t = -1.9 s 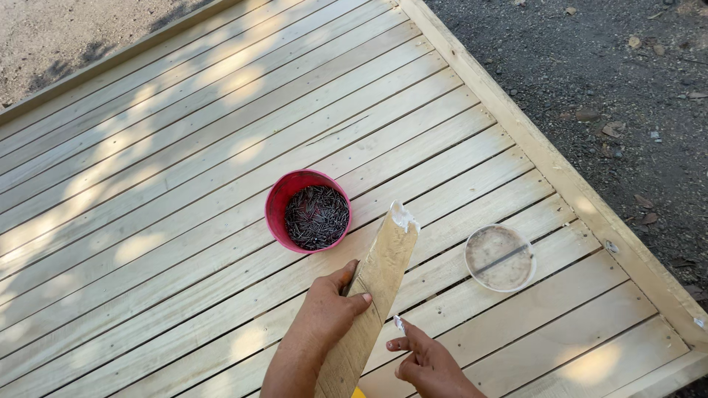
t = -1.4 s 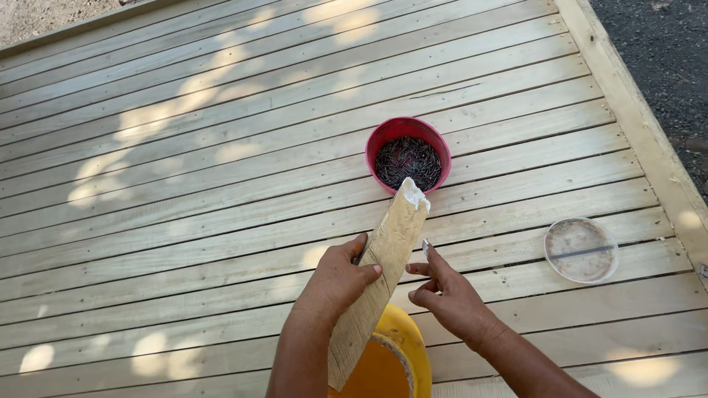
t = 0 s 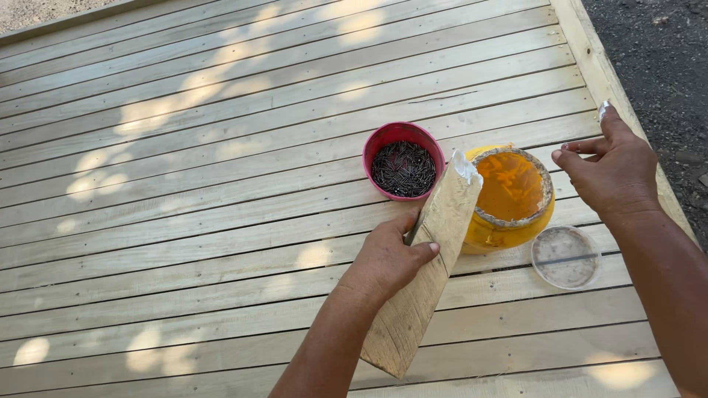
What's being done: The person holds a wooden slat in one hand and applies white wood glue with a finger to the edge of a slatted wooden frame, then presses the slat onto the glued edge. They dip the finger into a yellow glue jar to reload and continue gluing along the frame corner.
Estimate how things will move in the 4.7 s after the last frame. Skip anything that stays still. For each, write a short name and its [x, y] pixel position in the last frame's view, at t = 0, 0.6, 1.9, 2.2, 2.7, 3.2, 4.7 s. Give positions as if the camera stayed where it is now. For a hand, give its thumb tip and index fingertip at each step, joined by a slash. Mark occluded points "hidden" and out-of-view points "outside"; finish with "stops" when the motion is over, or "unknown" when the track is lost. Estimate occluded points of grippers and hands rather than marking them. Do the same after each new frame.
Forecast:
wooden slat: [426, 265] [502, 278] [522, 178] [545, 198] [593, 227] [521, 251] [669, 296]
left hand: [436, 248]/[424, 214] [506, 238]/[503, 219] [455, 186]/[449, 183] [464, 186]/[462, 190] [506, 175]/[518, 209] [497, 245]/[505, 234] [642, 314]/[630, 287]
right hand: [561, 154]/[619, 106] [574, 181]/[584, 126] [540, 196]/[534, 109] [560, 217]/[581, 120] [599, 308]/[620, 208] [705, 251]/outside outside

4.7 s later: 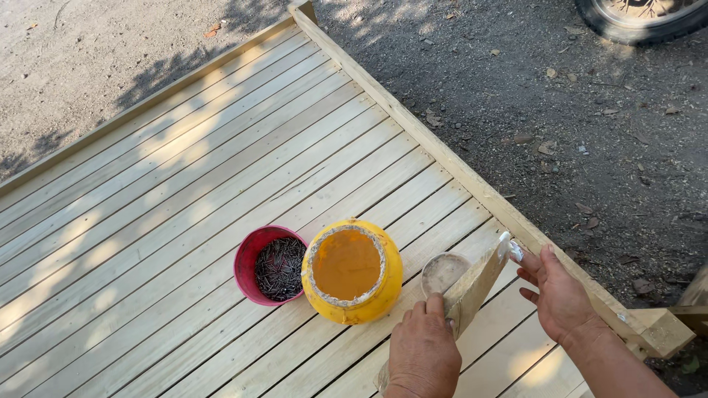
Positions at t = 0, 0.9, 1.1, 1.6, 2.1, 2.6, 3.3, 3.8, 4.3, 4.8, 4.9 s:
wooden slat: [459, 304] [480, 293] [481, 293] [470, 287] [471, 290] [472, 290] [475, 286] [458, 286] [462, 286] [472, 290] [473, 291]
left hand: [450, 326]/[439, 309] [467, 308]/[455, 292] [466, 307]/[453, 290] [452, 300]/[440, 287] [451, 307]/[439, 291] [454, 304]/[441, 290] [460, 297]/[448, 286] [444, 297]/[431, 284] [446, 298]/[434, 284] [454, 303]/[442, 292] [457, 302]/[446, 291]
right hand: [549, 248]/[516, 250] [546, 282]/[535, 278] [546, 283]/[540, 277] [536, 268]/[530, 260] [545, 282]/[544, 272] [536, 270]/[540, 264] [544, 288]/[549, 270] [528, 268]/[531, 252] [550, 299]/[537, 268] [578, 310]/[553, 259] [581, 313]/[556, 262]

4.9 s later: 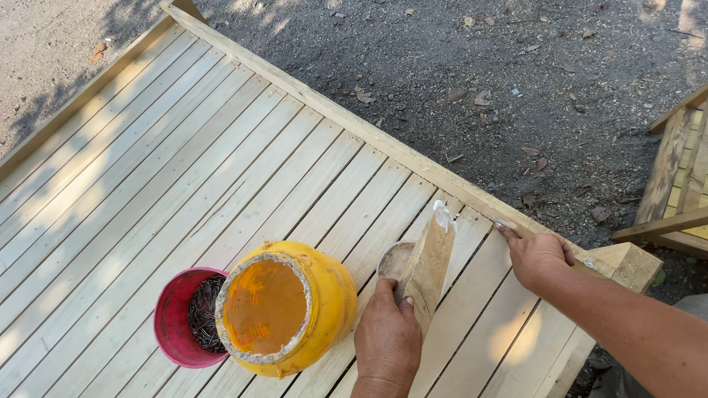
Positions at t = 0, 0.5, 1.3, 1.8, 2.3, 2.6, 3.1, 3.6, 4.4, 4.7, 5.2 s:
wooden slat: [423, 280] [428, 273] [438, 280] [455, 283] [479, 307] [493, 317] [497, 320] [517, 316] [514, 317] [510, 310] [508, 311]
left hand: [408, 297]/[396, 286] [413, 289]/[402, 282] [424, 289]/[412, 283] [436, 294]/[423, 285] [458, 321]/[443, 304] [468, 330]/[454, 314] [472, 330]/[456, 313] [489, 326]/[475, 314] [487, 329]/[471, 316] [483, 321]/[468, 306] [482, 321]/[467, 307]
right hand: [539, 262]/[505, 217] [520, 245]/[490, 213] [538, 256]/[521, 244] [527, 259]/[508, 214] [519, 305]/[524, 248] [572, 318]/[587, 266] [595, 318]/[605, 276] [591, 321]/[592, 270] [606, 325]/[587, 281] [586, 317]/[582, 292] [589, 293]/[577, 277]

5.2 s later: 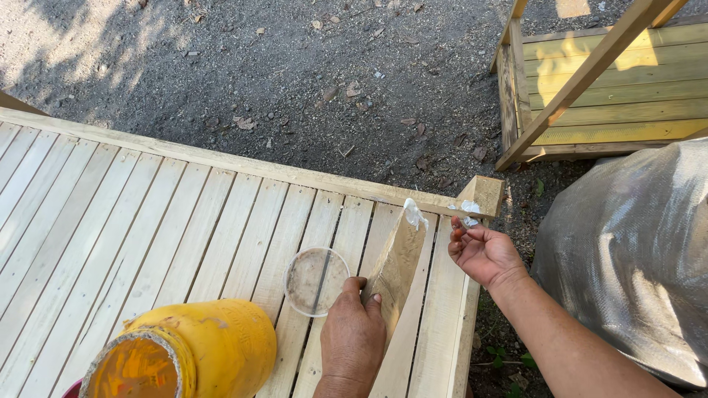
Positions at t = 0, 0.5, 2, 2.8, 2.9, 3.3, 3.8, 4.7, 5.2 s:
wooden slat: [393, 276] [395, 279] [386, 279] [389, 282] [389, 280] [384, 279] [396, 280] [420, 297] [414, 298]
left hand: [372, 294]/[363, 287] [375, 297]/[365, 290] [368, 297]/[359, 290] [370, 298]/[361, 292] [369, 297]/[360, 291] [364, 297]/[355, 292] [375, 296]/[365, 290] [402, 321]/[387, 305] [395, 319]/[383, 308]
right hand: [468, 231]/[458, 221] [472, 228]/[460, 213] [461, 235]/[459, 218] [468, 250]/[470, 209] [472, 251]/[478, 203] [450, 248]/[453, 202] [472, 252]/[482, 214] [456, 282]/[454, 236] [475, 274]/[474, 237]

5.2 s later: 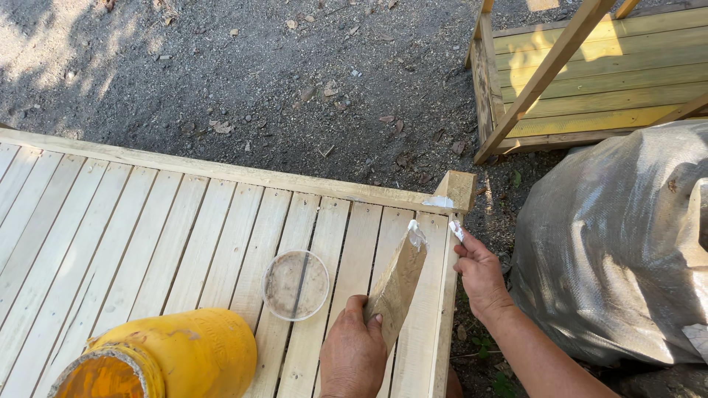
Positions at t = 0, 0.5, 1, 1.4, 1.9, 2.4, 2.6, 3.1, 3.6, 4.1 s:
wooden slat: [393, 293] [381, 290] [376, 288] [374, 287] [373, 291] [365, 290] [366, 291] [370, 290] [370, 298] [382, 303]
left hand: [374, 315]/[362, 306] [363, 311]/[350, 302] [357, 308]/[345, 300] [353, 307]/[342, 299] [352, 312]/[341, 303] [345, 310]/[333, 301] [347, 311]/[335, 302] [349, 310]/[339, 304] [358, 326]/[341, 309] [371, 341]/[349, 314]
right hand: [455, 266]/[454, 228] [456, 241]/[448, 223] [439, 246]/[450, 223] [438, 249]/[445, 224] [454, 247]/[454, 223] [465, 247]/[467, 224] [467, 252]/[464, 226] [456, 255]/[446, 229] [416, 279]/[410, 237] [408, 284]/[404, 237]

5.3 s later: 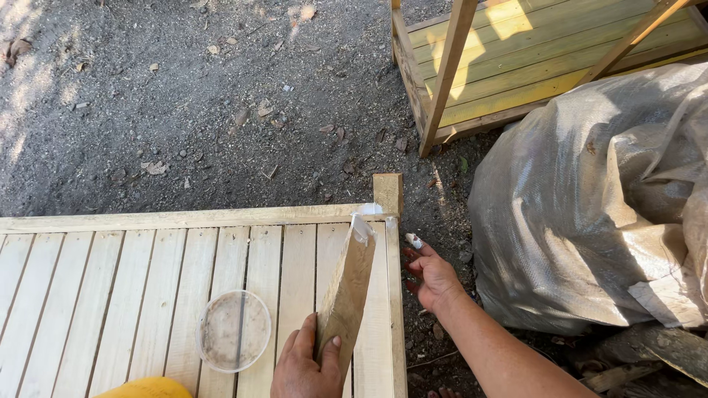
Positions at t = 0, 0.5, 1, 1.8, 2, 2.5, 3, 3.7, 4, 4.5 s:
wooden slat: [344, 296] [335, 289] [338, 286] [341, 288] [340, 287] [330, 288] [327, 286] [325, 292] [320, 307] [323, 312]
left hand: [330, 338]/[306, 315] [321, 331]/[298, 308] [322, 330]/[299, 307] [324, 332]/[300, 310] [327, 327]/[303, 303] [317, 332]/[293, 308] [312, 334]/[288, 311] [312, 340]/[287, 314] [309, 361]/[281, 335] [314, 380]/[286, 341]
right hand: [410, 266]/[408, 240] [398, 247]/[396, 229] [399, 242]/[389, 231] [405, 239]/[393, 227] [416, 246]/[410, 231] [406, 240]/[402, 224] [401, 237]/[389, 228] [410, 230]/[399, 224] [366, 294]/[363, 238] [347, 309]/[337, 254]

